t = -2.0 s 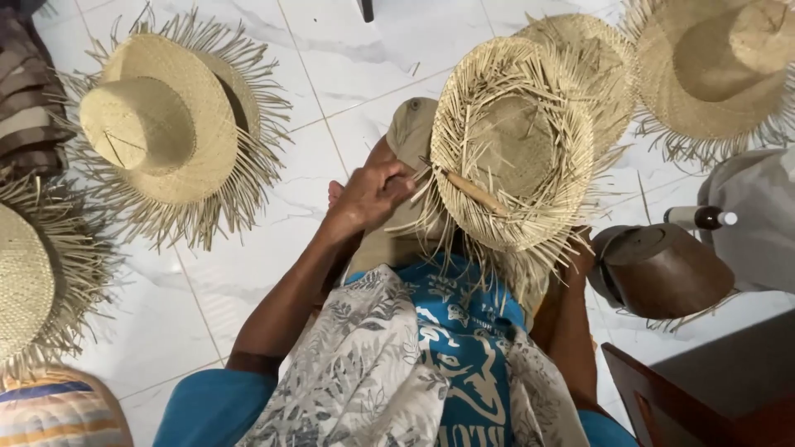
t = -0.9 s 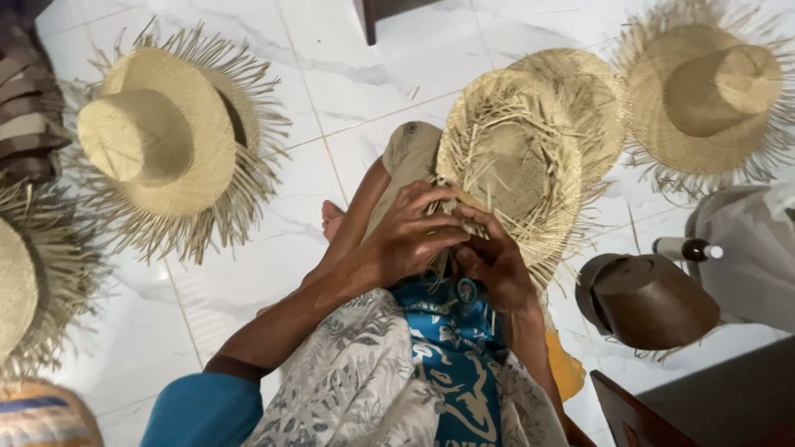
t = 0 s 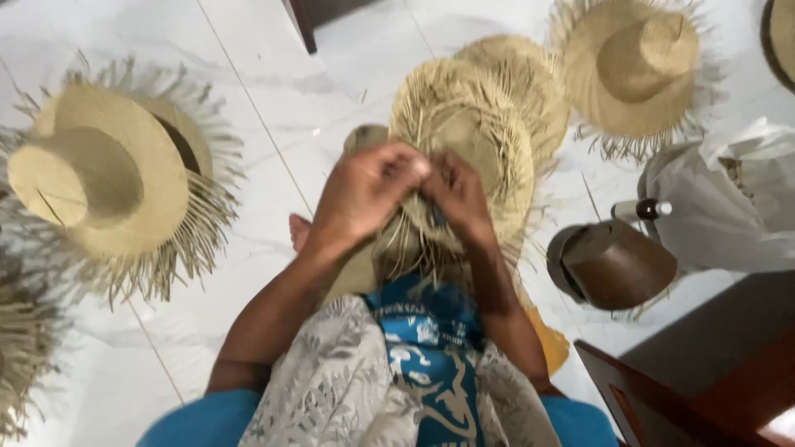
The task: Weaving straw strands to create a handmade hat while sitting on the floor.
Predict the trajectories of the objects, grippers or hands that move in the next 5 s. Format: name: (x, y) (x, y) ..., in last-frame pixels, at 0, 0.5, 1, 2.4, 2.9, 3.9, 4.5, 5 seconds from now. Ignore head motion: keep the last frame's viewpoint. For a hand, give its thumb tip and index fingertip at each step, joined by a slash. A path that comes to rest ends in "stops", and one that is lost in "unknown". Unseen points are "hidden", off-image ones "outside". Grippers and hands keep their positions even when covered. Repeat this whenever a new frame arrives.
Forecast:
small teal-handled scissors: (436, 214) (532, 254) (516, 264) stops
left hand: (423, 174)/(424, 171) (399, 185)/(384, 183) (380, 186)/(383, 179) (383, 182)/(385, 182) (386, 181)/(372, 169) (373, 171)/(373, 183) (373, 196)/(363, 209) (373, 188)/(367, 201)
right hand: (421, 170)/(418, 170) (545, 220)/(550, 215) (558, 209)/(553, 194) (405, 202)/(404, 187) (403, 200)/(406, 190) (414, 212)/(389, 192) (414, 220)/(393, 214) (417, 221)/(388, 203)

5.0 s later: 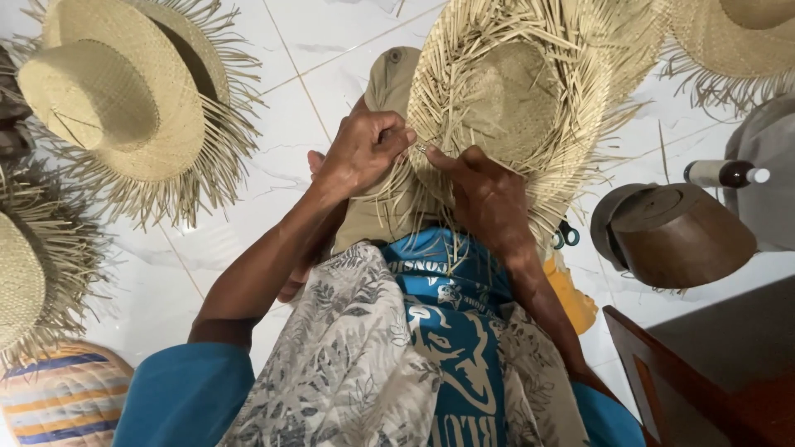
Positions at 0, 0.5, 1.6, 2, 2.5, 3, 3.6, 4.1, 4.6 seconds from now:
left hand: (409, 133)/(402, 148) (409, 141)/(397, 156) (398, 145)/(402, 158) (417, 142)/(419, 159) (424, 149)/(432, 151) (421, 140)/(426, 135) (428, 124)/(428, 121) (415, 125)/(403, 131) (410, 123)/(410, 137)
right hand: (456, 177)/(425, 153) (454, 177)/(422, 153) (446, 157)/(421, 145) (436, 149)/(428, 137) (442, 145)/(441, 132) (447, 142)/(446, 130) (438, 145)/(437, 133) (439, 167)/(426, 132) (451, 171)/(432, 146)

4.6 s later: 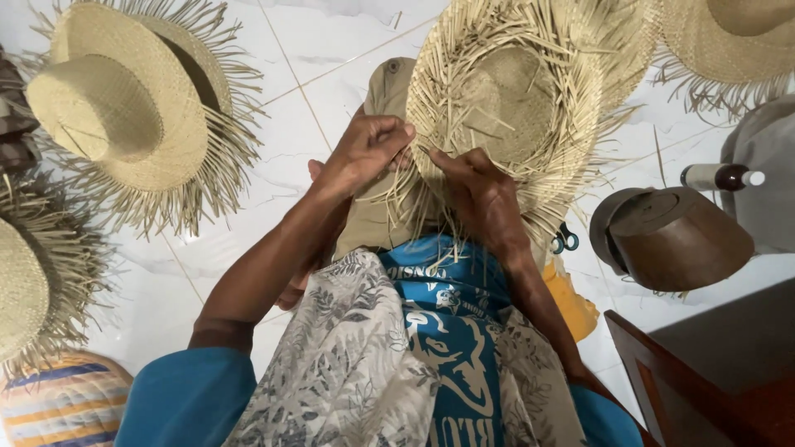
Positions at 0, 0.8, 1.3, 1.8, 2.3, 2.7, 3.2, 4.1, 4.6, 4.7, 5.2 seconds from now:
unfinished woven straw hat: (504, 97) (506, 102) (509, 97) (528, 111) (528, 112) (532, 101) (537, 119) (554, 107) (535, 81) (522, 78) (495, 82)
left hand: (408, 132)/(408, 146) (410, 146)/(411, 156) (410, 140)/(410, 147) (431, 139)/(424, 141) (433, 127)/(430, 139) (427, 126)/(428, 141) (419, 165)/(422, 178) (469, 175)/(473, 171) (430, 127)/(418, 111) (435, 123)/(430, 72) (410, 134)/(416, 124)
right hand: (449, 178)/(429, 154) (453, 167)/(427, 153) (455, 164)/(428, 148) (460, 186)/(442, 147) (472, 159)/(451, 137) (464, 165)/(440, 134) (474, 181)/(459, 181) (483, 169)/(484, 161) (479, 147)/(481, 138) (465, 147)/(465, 136) (456, 135)/(455, 126)

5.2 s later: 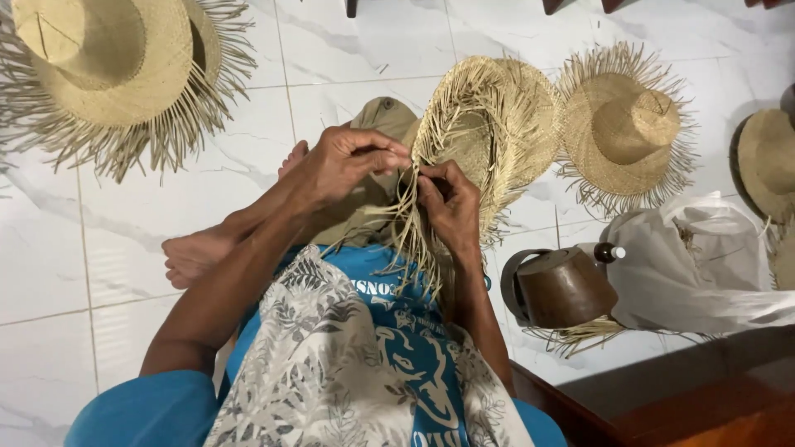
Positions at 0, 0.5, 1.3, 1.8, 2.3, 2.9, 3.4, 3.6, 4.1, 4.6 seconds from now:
unfinished woven straw hat: (470, 143) (461, 141) (462, 142) (455, 150) (459, 151) (457, 150) (456, 150) (456, 153) (469, 151) (470, 149)
left hand: (397, 161)/(403, 155) (402, 154)/(399, 151) (394, 150)/(384, 151) (389, 146)/(385, 148) (388, 144)/(381, 161) (377, 159)/(378, 167) (375, 162)/(380, 168) (374, 163)/(384, 170) (390, 154)/(414, 127) (398, 165)/(397, 157)
right hand: (423, 176)/(423, 168) (414, 173)/(413, 165) (399, 173)/(397, 160) (406, 188)/(394, 159) (407, 195)/(397, 175) (407, 200)/(388, 173) (410, 195)/(393, 172) (410, 194)/(389, 178) (416, 181)/(416, 175) (418, 179)/(418, 171)

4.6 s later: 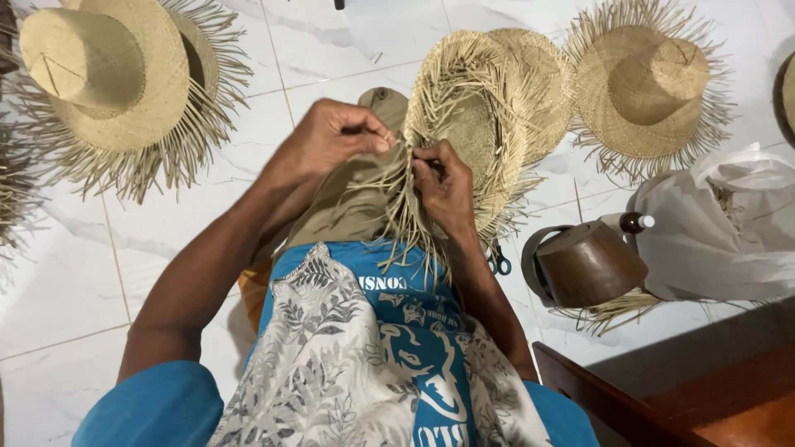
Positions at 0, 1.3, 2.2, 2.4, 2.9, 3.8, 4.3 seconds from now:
unfinished woven straw hat: (465, 127) (459, 129) (454, 132) (449, 131) (452, 128) (449, 128) (446, 132)
left hand: (389, 152)/(387, 144) (388, 143)/(382, 133) (389, 142)/(388, 138) (382, 149)/(375, 152) (381, 133)/(364, 141) (371, 156)/(372, 163) (361, 164)/(369, 173)
right hand: (414, 163)/(414, 155) (405, 164)/(402, 155) (399, 168)/(392, 167) (403, 179)/(389, 160) (441, 180)/(446, 149) (402, 183)/(382, 168) (402, 193)/(381, 171)

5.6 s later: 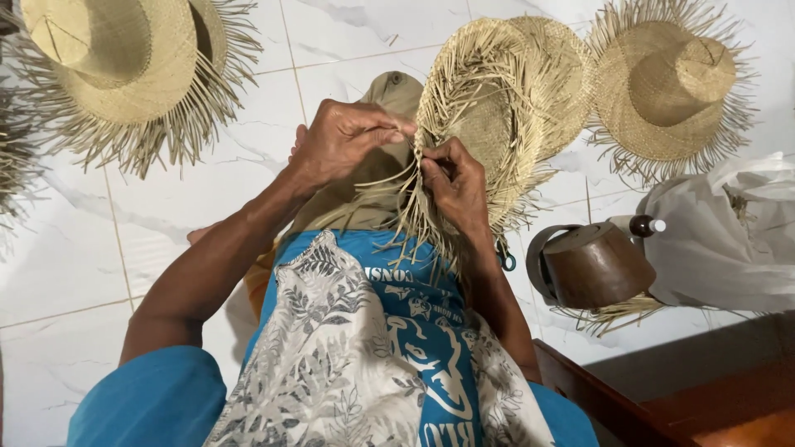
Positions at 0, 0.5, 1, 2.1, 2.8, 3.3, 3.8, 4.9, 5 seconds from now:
left hand: (398, 137)/(402, 139) (405, 152)/(409, 144) (402, 144)/(401, 144) (403, 149)/(402, 147) (403, 143)/(392, 146) (388, 134)/(379, 134) (391, 143)/(389, 151) (385, 150)/(390, 162) (380, 151)/(390, 163)
right hand: (426, 160)/(426, 153) (427, 163)/(430, 160) (428, 156)/(428, 150) (424, 160)/(425, 153) (408, 163)/(407, 156) (502, 162)/(511, 129) (421, 183)/(406, 162) stops

